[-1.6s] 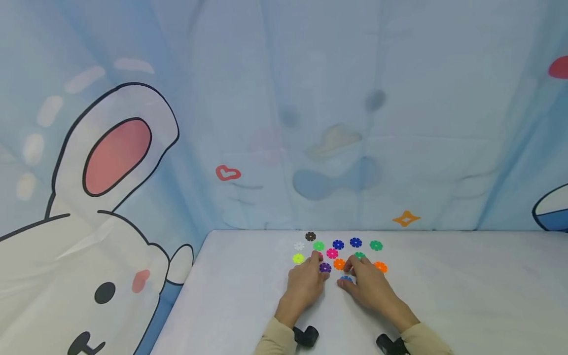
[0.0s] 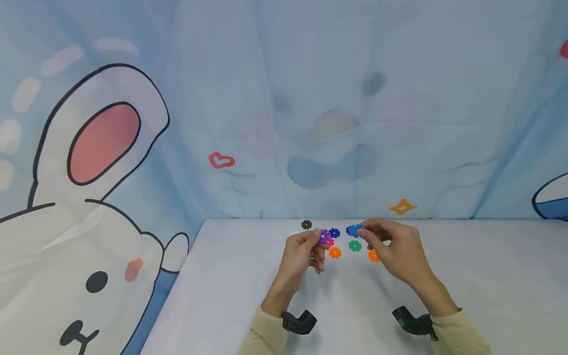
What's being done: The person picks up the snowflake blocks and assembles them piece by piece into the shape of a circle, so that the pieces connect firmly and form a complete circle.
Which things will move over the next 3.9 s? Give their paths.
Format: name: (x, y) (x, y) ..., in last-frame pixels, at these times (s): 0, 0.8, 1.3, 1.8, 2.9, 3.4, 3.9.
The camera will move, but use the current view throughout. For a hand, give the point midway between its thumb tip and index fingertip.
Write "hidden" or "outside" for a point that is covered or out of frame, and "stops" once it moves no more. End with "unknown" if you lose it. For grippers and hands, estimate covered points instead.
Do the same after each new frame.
purple snowflake block: (324, 237) (339, 243) (340, 248) (332, 245) (337, 248) (339, 249) (342, 249)
light blue snowflake block: (354, 230) (353, 235) (349, 242) (341, 238) (347, 240) (351, 242) (353, 246)
orange snowflake block: (374, 255) (374, 255) (374, 255) (374, 255) (370, 249) (369, 233) (369, 236)
left hand: (339, 238) (352, 245) (352, 248) (346, 244) (352, 247) (355, 248) (358, 251)
right hand: (373, 231) (369, 234) (366, 241) (363, 237) (383, 243) (384, 228) (386, 231)

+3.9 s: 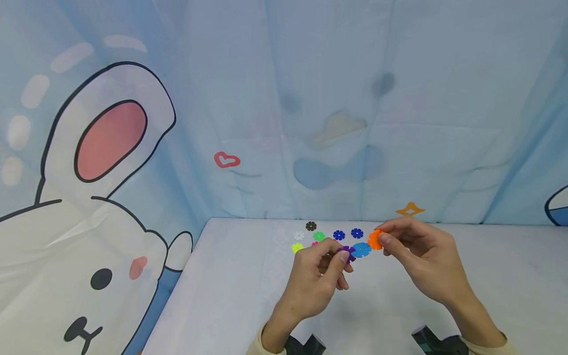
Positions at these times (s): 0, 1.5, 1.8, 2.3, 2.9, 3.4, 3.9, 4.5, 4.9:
purple snowflake block: (349, 253) (327, 262) (328, 261) (330, 264) (330, 263) (332, 266) (330, 270) (327, 271) (314, 260)
light blue snowflake block: (360, 250) (329, 250) (328, 249) (330, 251) (331, 251) (332, 254) (332, 256) (329, 257) (310, 249)
orange snowflake block: (375, 240) (332, 237) (329, 235) (331, 238) (331, 236) (332, 238) (335, 243) (332, 245) (305, 236)
orange snowflake block: (340, 255) (340, 255) (340, 255) (344, 244) (349, 231) (345, 228) (344, 234) (335, 238) (309, 227)
left hand: (365, 255) (348, 244) (342, 242) (343, 239) (345, 237) (347, 239) (349, 242) (350, 243) (323, 237)
right hand: (393, 235) (372, 235) (363, 256) (354, 253) (365, 230) (362, 227) (361, 234) (356, 237) (371, 226)

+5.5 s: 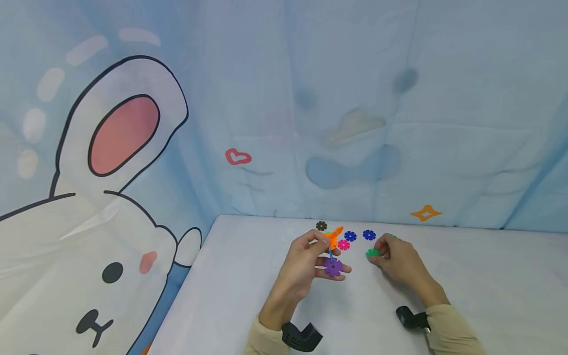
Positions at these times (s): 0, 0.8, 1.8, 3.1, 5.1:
purple snowflake block: (333, 267) (354, 276) (356, 280) (347, 285) (345, 260)
light blue snowflake block: (331, 253) (350, 262) (355, 266) (345, 271) (332, 256)
orange snowflake block: (330, 241) (348, 249) (355, 252) (351, 260) (318, 250)
orange snowflake block: (336, 233) (353, 238) (361, 240) (355, 249) (310, 238)
green snowflake block: (373, 254) (366, 226) (373, 229) (362, 238) (306, 226)
left hand: (345, 239) (360, 244) (367, 249) (363, 252) (324, 226)
right hand: (386, 252) (382, 223) (390, 227) (379, 235) (328, 253)

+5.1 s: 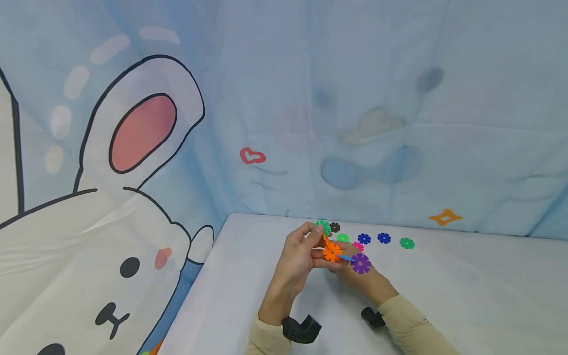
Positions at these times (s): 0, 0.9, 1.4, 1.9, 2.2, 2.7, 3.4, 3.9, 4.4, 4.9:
purple snowflake block: (360, 263) (371, 283) (378, 298) (375, 303) (373, 302) (348, 266) (344, 250) (353, 254) (363, 263) (389, 282)
light blue snowflake block: (347, 259) (357, 273) (362, 285) (360, 290) (358, 290) (335, 261) (330, 249) (339, 253) (349, 260) (374, 277)
orange snowflake block: (333, 252) (343, 262) (349, 271) (347, 277) (345, 278) (320, 254) (316, 248) (324, 252) (334, 256) (357, 271)
orange snowflake block: (327, 241) (340, 248) (347, 255) (346, 260) (345, 261) (316, 240) (308, 237) (316, 240) (326, 245) (351, 258)
green snowflake block: (323, 229) (340, 235) (349, 242) (349, 247) (348, 248) (316, 228) (306, 228) (313, 230) (325, 234) (346, 245)
yellow snowflake block: hidden (364, 228) (363, 233) (360, 238) (356, 241) (321, 217) (306, 215) (314, 219) (326, 223) (351, 236)
left hand: (339, 229) (355, 237) (365, 243) (365, 247) (365, 247) (330, 230) (319, 225) (327, 228) (339, 232) (363, 245)
right hand: (340, 255) (379, 226) (381, 230) (375, 236) (374, 239) (362, 224) (337, 261) (348, 262) (373, 255) (395, 223)

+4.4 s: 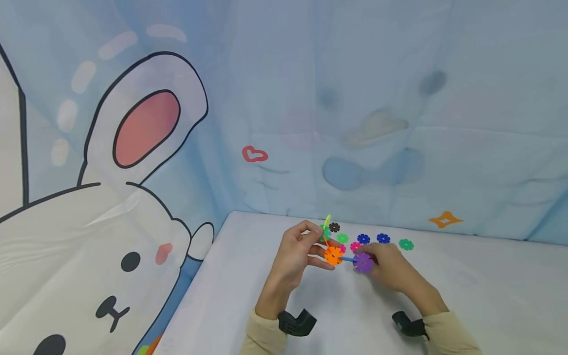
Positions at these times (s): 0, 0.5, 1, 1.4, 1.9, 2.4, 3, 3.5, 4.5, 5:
purple snowflake block: (363, 262) (388, 281) (401, 297) (391, 298) (384, 295) (384, 297) (343, 254) (352, 262) (378, 273) (398, 293)
light blue snowflake block: (349, 259) (373, 277) (385, 290) (378, 291) (372, 288) (369, 290) (332, 257) (340, 264) (363, 274) (380, 292)
orange snowflake block: (334, 255) (357, 270) (370, 282) (363, 284) (357, 281) (355, 284) (320, 259) (326, 265) (348, 274) (364, 290)
orange snowflake block: (327, 244) (351, 257) (365, 268) (360, 271) (355, 269) (348, 271) (310, 252) (316, 258) (338, 265) (352, 278)
green snowflake block: (325, 233) (346, 244) (363, 255) (364, 259) (359, 261) (345, 258) (303, 245) (308, 250) (328, 255) (343, 266)
yellow snowflake block: (327, 222) (351, 235) (367, 243) (367, 247) (363, 249) (347, 248) (300, 234) (307, 238) (328, 241) (343, 252)
white snowflake block: hidden (378, 226) (379, 231) (375, 234) (369, 236) (353, 235) (299, 223) (307, 227) (328, 231) (346, 240)
pink snowflake block: (341, 248) (341, 248) (341, 248) (341, 248) (341, 248) (341, 248) (341, 248) hidden hidden (363, 233)
left hand: (339, 232) (363, 245) (377, 251) (375, 254) (370, 254) (364, 243) (320, 229) (327, 232) (342, 233) (358, 242)
right hand: (372, 255) (395, 224) (395, 225) (393, 230) (390, 238) (375, 230) (366, 245) (352, 261) (378, 257) (378, 231)

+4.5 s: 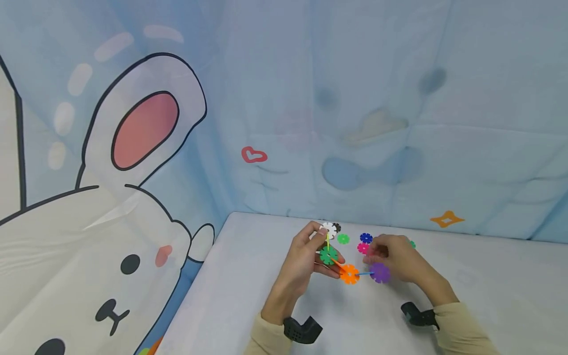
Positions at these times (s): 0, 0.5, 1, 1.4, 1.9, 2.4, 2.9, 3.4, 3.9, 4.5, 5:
purple snowflake block: (379, 273) (399, 294) (405, 306) (402, 309) (399, 315) (367, 264) (375, 272) (376, 274) (383, 279) (388, 286) (393, 298)
light blue snowflake block: (364, 274) (381, 293) (386, 302) (383, 305) (380, 310) (354, 269) (360, 275) (360, 276) (366, 280) (371, 286) (375, 297)
orange snowflake block: (349, 274) (365, 291) (368, 298) (365, 301) (361, 306) (339, 272) (345, 277) (345, 279) (351, 282) (355, 286) (358, 295)
orange snowflake block: (338, 265) (352, 279) (355, 285) (354, 288) (350, 291) (326, 265) (332, 269) (333, 270) (339, 273) (343, 277) (345, 283)
green snowflake block: (328, 255) (343, 267) (347, 271) (345, 273) (342, 277) (315, 257) (322, 259) (322, 260) (328, 263) (333, 266) (336, 271)
yellow snowflake block: (328, 242) (343, 252) (347, 257) (347, 258) (345, 261) (312, 242) (319, 246) (321, 246) (326, 250) (332, 251) (337, 256)
white snowflake block: (328, 231) (346, 240) (352, 245) (351, 247) (351, 252) (313, 231) (322, 235) (323, 236) (328, 238) (334, 239) (341, 243)
pink snowflake block: hidden (364, 232) (363, 237) (360, 240) (358, 244) (317, 221) (326, 225) (328, 226) (334, 228) (340, 230) (347, 234)
dark brown snowflake block: (336, 227) (336, 227) (336, 227) (336, 227) (336, 227) (336, 227) (342, 236) (347, 243) (359, 245) (361, 228) (363, 228)
left hand: (343, 232) (359, 242) (363, 247) (364, 248) (364, 250) (330, 234) (336, 236) (337, 236) (343, 238) (351, 240) (358, 246)
right hand: (380, 257) (379, 230) (380, 234) (379, 239) (374, 240) (366, 227) (344, 234) (356, 246) (366, 250) (375, 224) (378, 225)

